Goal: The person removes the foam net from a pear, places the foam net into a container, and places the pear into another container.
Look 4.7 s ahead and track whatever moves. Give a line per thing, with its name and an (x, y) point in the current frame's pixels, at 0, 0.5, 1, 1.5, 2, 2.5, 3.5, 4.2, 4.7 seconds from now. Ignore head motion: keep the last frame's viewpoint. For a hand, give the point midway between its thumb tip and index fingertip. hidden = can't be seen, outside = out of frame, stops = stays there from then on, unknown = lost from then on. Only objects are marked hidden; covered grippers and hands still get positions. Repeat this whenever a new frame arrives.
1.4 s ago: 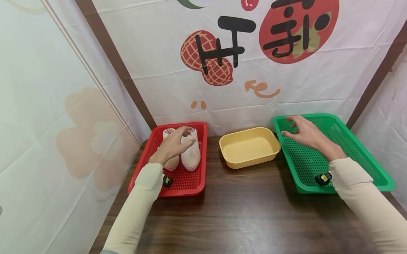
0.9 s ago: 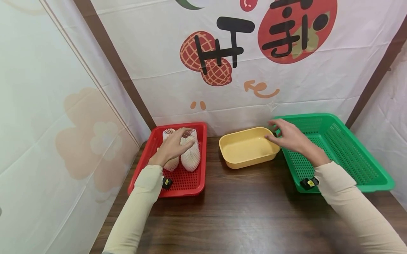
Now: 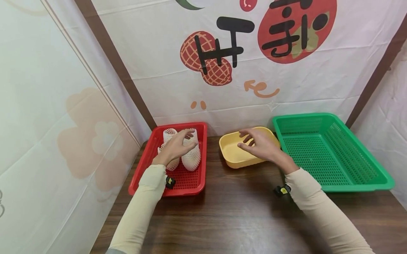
left hand: (188, 137) (189, 138) (189, 143) (189, 148) (187, 151) (186, 155) stops
right hand: (230, 140) (217, 146) (207, 151) (202, 154) (197, 155) stops

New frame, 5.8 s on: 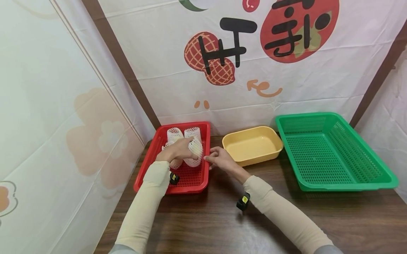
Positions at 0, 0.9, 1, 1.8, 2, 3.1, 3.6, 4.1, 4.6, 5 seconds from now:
yellow-green pear: (195, 150) (197, 146) (197, 146) (204, 144) (206, 144) (218, 142) (222, 142) (229, 144) (234, 147) (237, 149)
white foam net: (194, 152) (197, 149) (197, 148) (204, 146) (206, 146) (218, 143) (222, 143) (229, 145) (234, 147) (237, 150)
left hand: (188, 147) (191, 144) (191, 144) (199, 143) (200, 143) (211, 143) (213, 141) (219, 146) (225, 149) (228, 150)
right hand: (198, 154) (199, 149) (199, 149) (202, 146) (204, 146) (218, 145) (223, 145) (230, 146) (235, 149) (238, 152)

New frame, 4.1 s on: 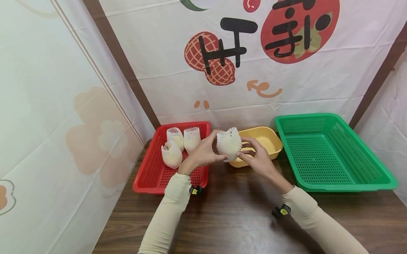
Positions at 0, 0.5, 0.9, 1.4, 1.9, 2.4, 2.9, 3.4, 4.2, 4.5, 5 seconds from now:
yellow-green pear: (229, 144) (234, 147) (237, 149) (241, 154) (244, 158) (247, 162) (247, 167) (247, 172) (248, 178) stops
white foam net: (229, 145) (234, 148) (237, 150) (241, 155) (244, 159) (247, 163) (247, 167) (247, 173) (248, 178) stops
left hand: (219, 146) (225, 149) (228, 150) (233, 154) (236, 159) (239, 162) (239, 167) (239, 172) (240, 176) stops
right hand: (229, 146) (234, 149) (238, 152) (242, 156) (245, 161) (247, 164) (246, 169) (246, 173) (247, 178) (248, 177) (247, 165)

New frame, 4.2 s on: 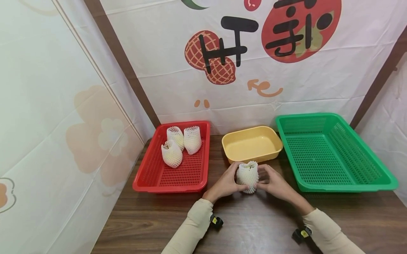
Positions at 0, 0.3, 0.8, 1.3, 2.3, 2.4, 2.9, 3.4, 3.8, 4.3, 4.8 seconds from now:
right hand: (247, 177) (248, 176) (247, 165) (239, 166) (240, 175) (240, 175) (240, 176) (239, 177) stops

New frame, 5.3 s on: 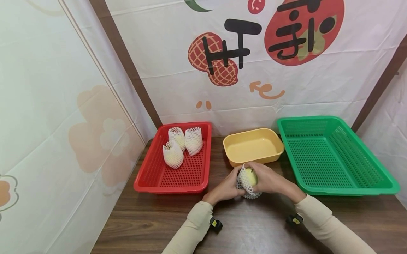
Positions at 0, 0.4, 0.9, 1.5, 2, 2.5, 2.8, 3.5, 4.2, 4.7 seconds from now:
yellow-green pear: (249, 178) (250, 174) (250, 172) (252, 168) (252, 165) (252, 162) (254, 160) (258, 154) (262, 146) (268, 140)
white foam net: (247, 184) (247, 182) (246, 180) (246, 178) (246, 176) (247, 175) (248, 174) (248, 171) (248, 167) (249, 163)
left hand: (238, 178) (237, 177) (236, 176) (235, 175) (236, 174) (237, 172) (237, 172) (237, 170) (234, 168) (236, 164)
right hand: (240, 178) (241, 174) (240, 172) (239, 168) (240, 165) (241, 161) (241, 159) (245, 153) (249, 145) (256, 138)

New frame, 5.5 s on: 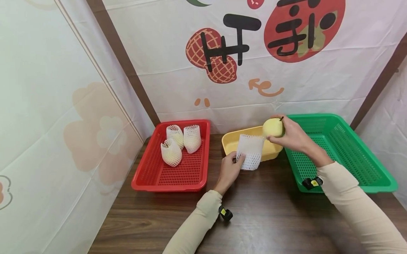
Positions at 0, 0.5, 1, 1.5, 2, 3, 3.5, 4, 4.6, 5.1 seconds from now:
yellow-green pear: (273, 128) (278, 125) (283, 123) (288, 122) (292, 123) (292, 126) (292, 128) (292, 130) (292, 131) (291, 134)
white foam net: (250, 152) (250, 148) (252, 145) (254, 141) (256, 139) (259, 137) (261, 138) (262, 140) stops
left hand: (236, 155) (237, 151) (240, 148) (243, 145) (245, 142) (249, 139) (249, 142) (250, 144) (244, 146) (243, 149)
right hand: (261, 127) (266, 123) (271, 121) (276, 119) (281, 120) (281, 125) (282, 127) (282, 129) (283, 131) (283, 134)

